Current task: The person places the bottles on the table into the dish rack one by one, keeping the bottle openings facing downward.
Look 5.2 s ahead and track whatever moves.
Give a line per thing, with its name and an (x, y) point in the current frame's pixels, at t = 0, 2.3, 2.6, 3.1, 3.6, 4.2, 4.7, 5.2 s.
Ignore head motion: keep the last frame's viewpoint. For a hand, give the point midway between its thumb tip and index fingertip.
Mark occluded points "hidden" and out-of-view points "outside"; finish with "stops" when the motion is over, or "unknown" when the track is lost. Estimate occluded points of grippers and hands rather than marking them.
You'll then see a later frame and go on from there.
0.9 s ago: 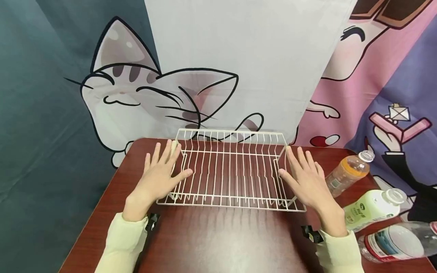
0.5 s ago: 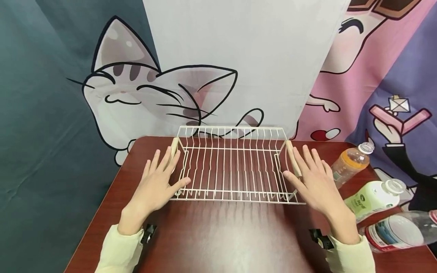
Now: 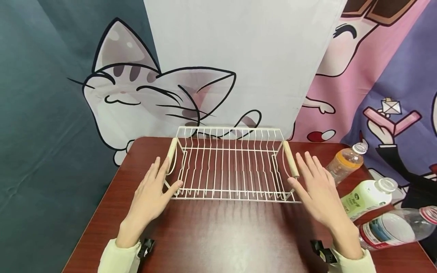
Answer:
clear water bottle with red label: (394, 228) (394, 228) (394, 228) (392, 228) (396, 229) (403, 227) (390, 216) (374, 203)
right hand: (294, 167) (428, 240) (407, 226) (390, 222) (398, 224) (415, 225) unknown

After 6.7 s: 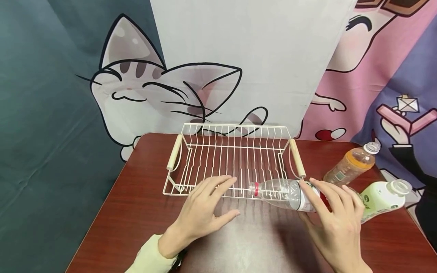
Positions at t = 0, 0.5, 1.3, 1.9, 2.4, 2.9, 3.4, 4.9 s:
clear water bottle with red label: (292, 194) (281, 198) (273, 201) (270, 197) (273, 184) (270, 177) (272, 180) (264, 140)
left hand: (237, 197) (256, 200) (257, 201) (252, 199) (244, 189) (242, 185) (244, 188) (187, 165)
right hand: (303, 196) (287, 198) (278, 199) (277, 202) (285, 213) (276, 187) (288, 175) (279, 129)

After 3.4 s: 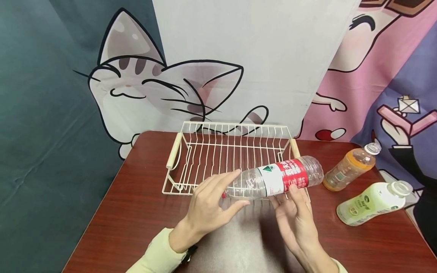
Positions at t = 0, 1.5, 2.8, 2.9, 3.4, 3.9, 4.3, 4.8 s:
clear water bottle with red label: (273, 180) (265, 140) (218, 115) (215, 117) (209, 123) (202, 130) (199, 132) (196, 133)
left hand: (245, 188) (187, 164) (186, 167) stops
right hand: (289, 175) (281, 129) (225, 101) (222, 102) (212, 111) (204, 117) (201, 120) (199, 120)

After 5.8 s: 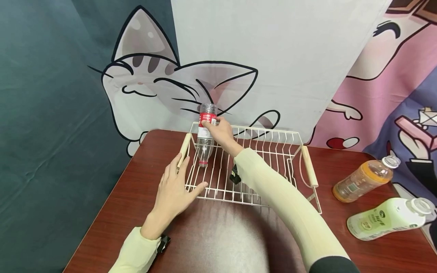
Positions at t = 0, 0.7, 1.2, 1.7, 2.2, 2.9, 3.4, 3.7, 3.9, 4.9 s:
right hand: (208, 121) (214, 118) (221, 118) (254, 122) (298, 151) (344, 195) (379, 213) unknown

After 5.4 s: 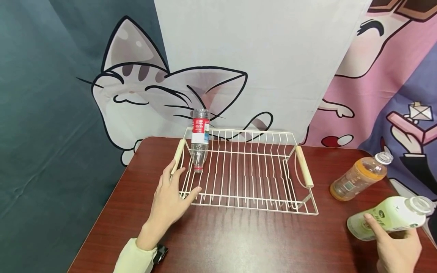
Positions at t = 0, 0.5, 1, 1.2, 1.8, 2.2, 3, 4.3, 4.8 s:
green and white drink bottle: (388, 217) (389, 214) (375, 206) (367, 203) (324, 209) (305, 213) (282, 215) (275, 191) (280, 194)
left hand: (190, 178) (189, 176) (189, 175) (193, 176) (226, 193) (243, 205) (266, 215) (250, 200) (253, 204)
right hand: (380, 213) (378, 210) (369, 206) (364, 206) (327, 208) (310, 211) (284, 210) (356, 187) (305, 192)

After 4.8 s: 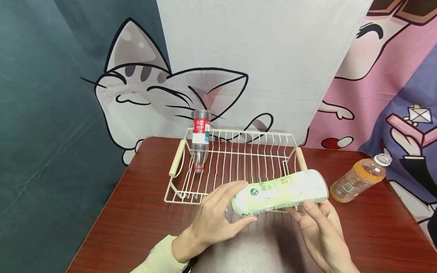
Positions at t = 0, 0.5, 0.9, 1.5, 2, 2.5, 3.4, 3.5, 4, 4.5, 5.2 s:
green and white drink bottle: (279, 193) (280, 191) (279, 189) (285, 166) (284, 148) (263, 136) (235, 128) (233, 128) (226, 134) (224, 141) (223, 143)
left hand: (252, 203) (253, 205) (250, 205) (221, 191) (200, 182) (194, 182) stops
right hand: (304, 192) (305, 183) (302, 175) (306, 152) (299, 126) (271, 110) (237, 102) (234, 102) (227, 109) (225, 118) (223, 120)

